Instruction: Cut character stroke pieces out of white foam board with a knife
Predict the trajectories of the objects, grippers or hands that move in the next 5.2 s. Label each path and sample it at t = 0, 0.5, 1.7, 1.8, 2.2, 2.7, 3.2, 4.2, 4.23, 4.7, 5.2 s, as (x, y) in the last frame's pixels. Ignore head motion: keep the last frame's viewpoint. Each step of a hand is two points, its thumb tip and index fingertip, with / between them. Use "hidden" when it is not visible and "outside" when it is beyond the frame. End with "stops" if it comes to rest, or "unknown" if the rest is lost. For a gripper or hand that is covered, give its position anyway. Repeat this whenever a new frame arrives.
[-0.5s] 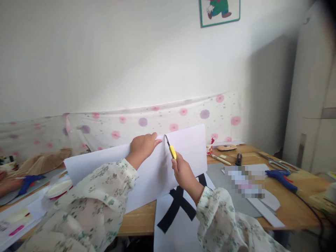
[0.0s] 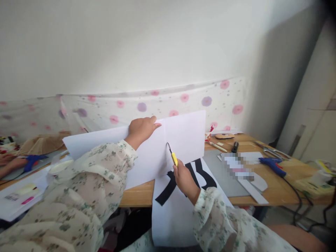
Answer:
white foam board: (145, 154) (146, 154) (141, 150) (137, 145) (135, 141) (134, 141) (132, 134) (131, 153) (132, 155) (139, 160) (144, 167)
yellow utility knife: (174, 159) (175, 181) (189, 157) (186, 149) (182, 138) (180, 143) (180, 163) (200, 175) stops
left hand: (160, 125)/(154, 124) (160, 124)/(154, 122) (156, 117)/(147, 115) (153, 108)/(143, 109) (151, 97)/(140, 102) (150, 96)/(138, 101) (147, 90)/(134, 99) (142, 105)/(128, 113) (144, 105)/(129, 113) (152, 97)/(132, 108) (164, 84)/(150, 104)
right hand: (175, 166)/(173, 161) (173, 183)/(175, 186) (191, 166)/(188, 153) (187, 161)/(184, 146) (181, 153)/(175, 138) (181, 156)/(175, 141) (182, 173)/(176, 157) (200, 133)/(207, 121) (200, 131)/(207, 118) (203, 127)/(206, 116) (179, 134)/(173, 129)

